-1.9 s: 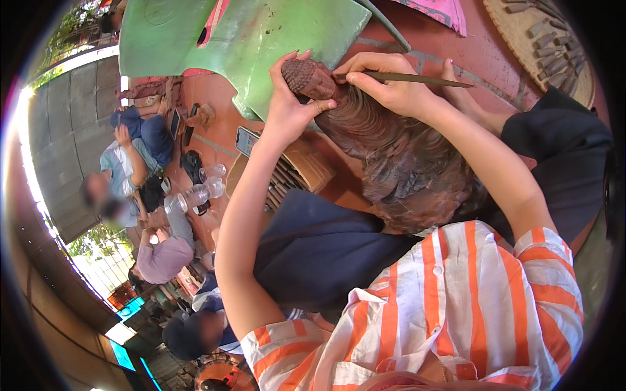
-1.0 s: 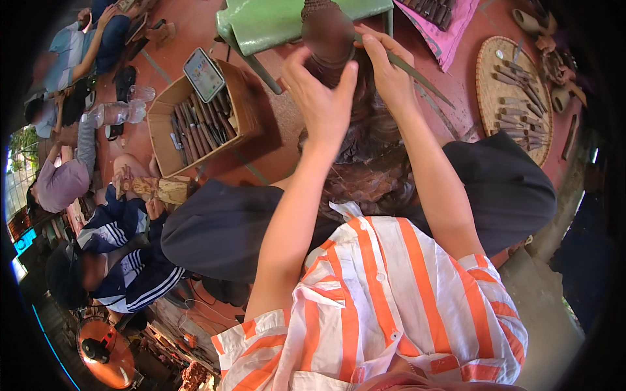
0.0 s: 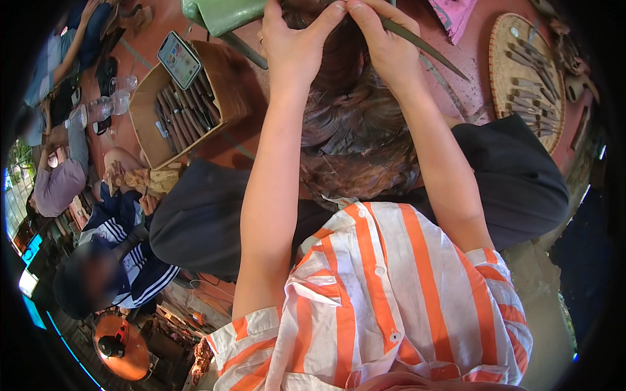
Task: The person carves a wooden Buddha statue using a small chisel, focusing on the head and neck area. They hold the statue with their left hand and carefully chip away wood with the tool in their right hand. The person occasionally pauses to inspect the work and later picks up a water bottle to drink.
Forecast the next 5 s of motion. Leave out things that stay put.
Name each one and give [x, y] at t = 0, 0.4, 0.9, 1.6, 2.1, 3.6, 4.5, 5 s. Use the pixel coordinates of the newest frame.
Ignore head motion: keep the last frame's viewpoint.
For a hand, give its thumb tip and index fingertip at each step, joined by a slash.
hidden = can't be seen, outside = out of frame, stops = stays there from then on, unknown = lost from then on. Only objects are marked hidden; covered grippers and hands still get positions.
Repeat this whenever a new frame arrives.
slender metal chisel: [406, 34] [405, 41] [403, 46] [402, 48] [405, 54] [411, 32] [416, 23] [416, 17]

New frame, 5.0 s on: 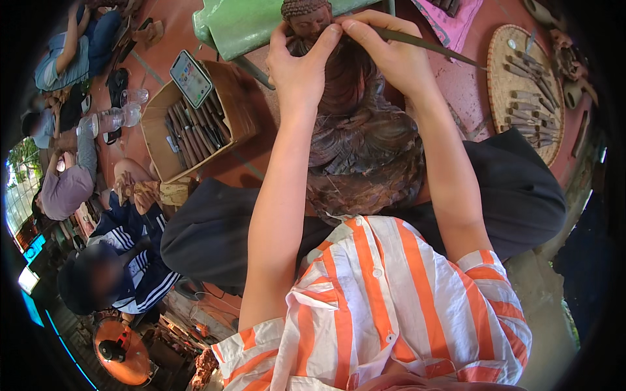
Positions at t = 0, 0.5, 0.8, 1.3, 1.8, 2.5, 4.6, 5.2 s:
slender metal chisel: [413, 41] [415, 34] [416, 35] [441, 57] [409, 69] [399, 64] [414, 52] [403, 96]
left hand: [339, 28]/[301, 22] [343, 27]/[295, 22] [342, 29]/[298, 22] [340, 74]/[275, 44] [342, 28]/outside [339, 35]/outside [345, 33]/outside [316, 52]/[276, 34]
right hand: [350, 26]/[346, 23] [354, 22]/[350, 19] [353, 21]/[350, 19] [405, 25]/[390, 28] [360, 39]/[352, 37] [350, 34]/[341, 31] [371, 30]/[361, 31] [369, 62]/[362, 49]

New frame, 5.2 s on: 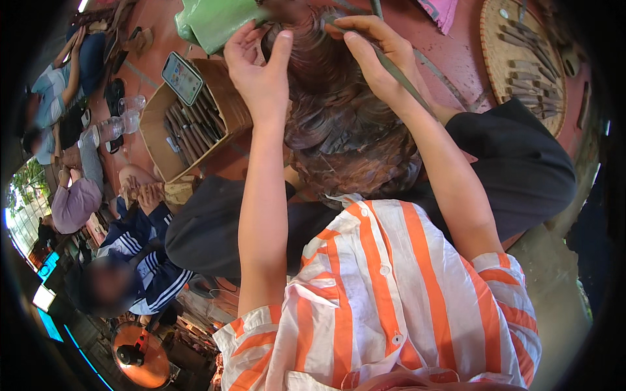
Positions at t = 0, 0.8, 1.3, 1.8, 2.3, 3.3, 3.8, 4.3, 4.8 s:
dark wooden Buddha statue: [339, 103] [328, 99] [327, 98] [329, 97] [328, 96] [335, 94] [323, 110] stops
slender metal chisel: [388, 65] [375, 53] [371, 52] [373, 48] [370, 46] [378, 45] [340, 91] [320, 55] [320, 59]
left hand: [294, 34]/[253, 23] [311, 10]/[281, 1] [308, 10]/[281, 2] [319, 9]/outside [321, 10]/[287, 1] [316, 15]/[273, 5] [358, 74]/[356, 100] [329, 59]/[331, 73] [326, 62]/[331, 77]
right hand: [347, 36]/[338, 24] [330, 23]/[323, 14] [332, 23]/[325, 15] [337, 22]/[328, 15] [337, 21]/[326, 13] [341, 22]/[332, 18] [331, 57]/[323, 38] [303, 44]/[307, 18] [305, 48]/[306, 20]

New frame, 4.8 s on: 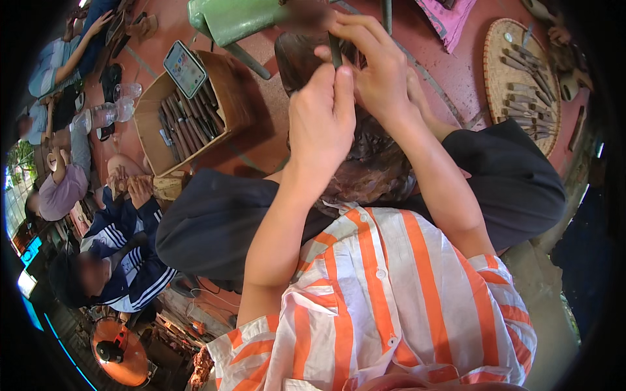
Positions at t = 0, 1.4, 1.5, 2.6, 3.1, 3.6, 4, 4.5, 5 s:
slender metal chisel: [337, 65] [318, 64] [317, 64] [321, 62] [328, 64] [327, 68] [330, 62] [325, 71] [327, 66]
left hand: [345, 69]/[345, 84] [324, 68]/[329, 97] [323, 68]/[328, 97] [326, 61]/[333, 94] [335, 68]/[335, 90] [336, 73]/[332, 94] [337, 69]/[333, 89] [336, 72]/[338, 91] [336, 65]/[341, 92]
right hand: [323, 52]/[329, 24] [310, 49]/[320, 28] [309, 51]/[319, 30] [310, 48]/[322, 23] [313, 48]/[324, 24] [313, 54]/[324, 29] [315, 53]/[323, 24] [316, 61]/[321, 33] [317, 53]/[322, 27]

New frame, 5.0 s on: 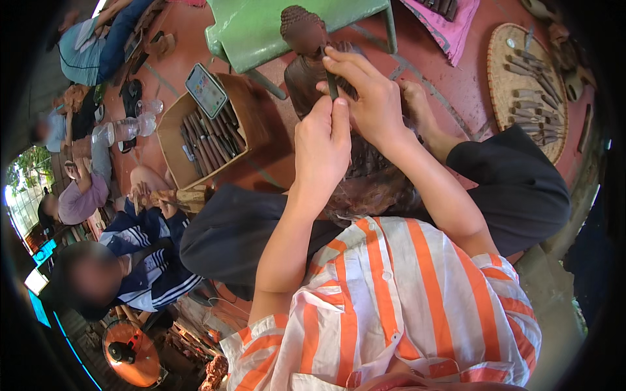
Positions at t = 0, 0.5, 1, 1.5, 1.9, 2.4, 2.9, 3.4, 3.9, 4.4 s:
slender metal chisel: [334, 95] [336, 95] [340, 94] [339, 91] [370, 133] [352, 98] [347, 90] [348, 98] [349, 90] [345, 89]
left hand: [341, 94]/[347, 118] [343, 96]/[351, 120] [347, 94]/[358, 118] [344, 93]/[359, 118] [368, 125]/[381, 150] [355, 90]/[370, 118] [348, 86]/[368, 113] [353, 94]/[369, 118] [356, 92]/[368, 114] [353, 89]/[366, 114]
right hand: [325, 82]/[328, 59] [337, 82]/[327, 59] [334, 82]/[330, 61] [334, 82]/[330, 60] [354, 111]/[356, 90] [344, 78]/[336, 54] [348, 74]/[330, 52] [347, 86]/[332, 64] [338, 84]/[331, 62] [336, 80]/[328, 58]

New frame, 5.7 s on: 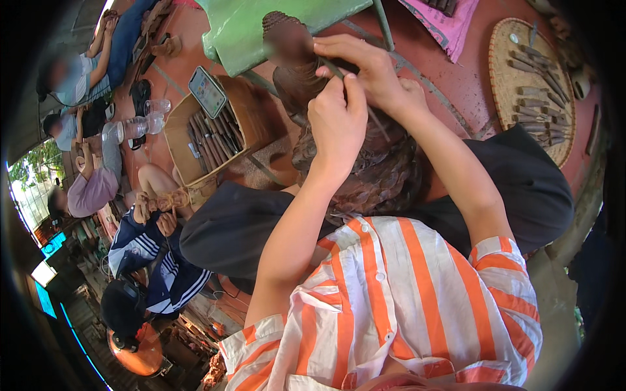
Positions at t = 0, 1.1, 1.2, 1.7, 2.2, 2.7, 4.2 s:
slender metal chisel: [342, 80] [334, 104] [334, 98] [354, 68] hidden hidden [355, 31]
left hand: [349, 79]/[353, 90] [342, 100]/[339, 115] [342, 101]/[338, 119] [363, 124]/[346, 125] [308, 45]/[258, 15] [315, 57]/[271, 17] [301, 59]/[261, 23]
right hand: [323, 71]/[316, 48] [322, 92]/[313, 75] [327, 82]/[318, 67] [359, 87]/[363, 104] [381, 86]/[380, 88] [376, 91]/[370, 70] [368, 49]/[370, 34]

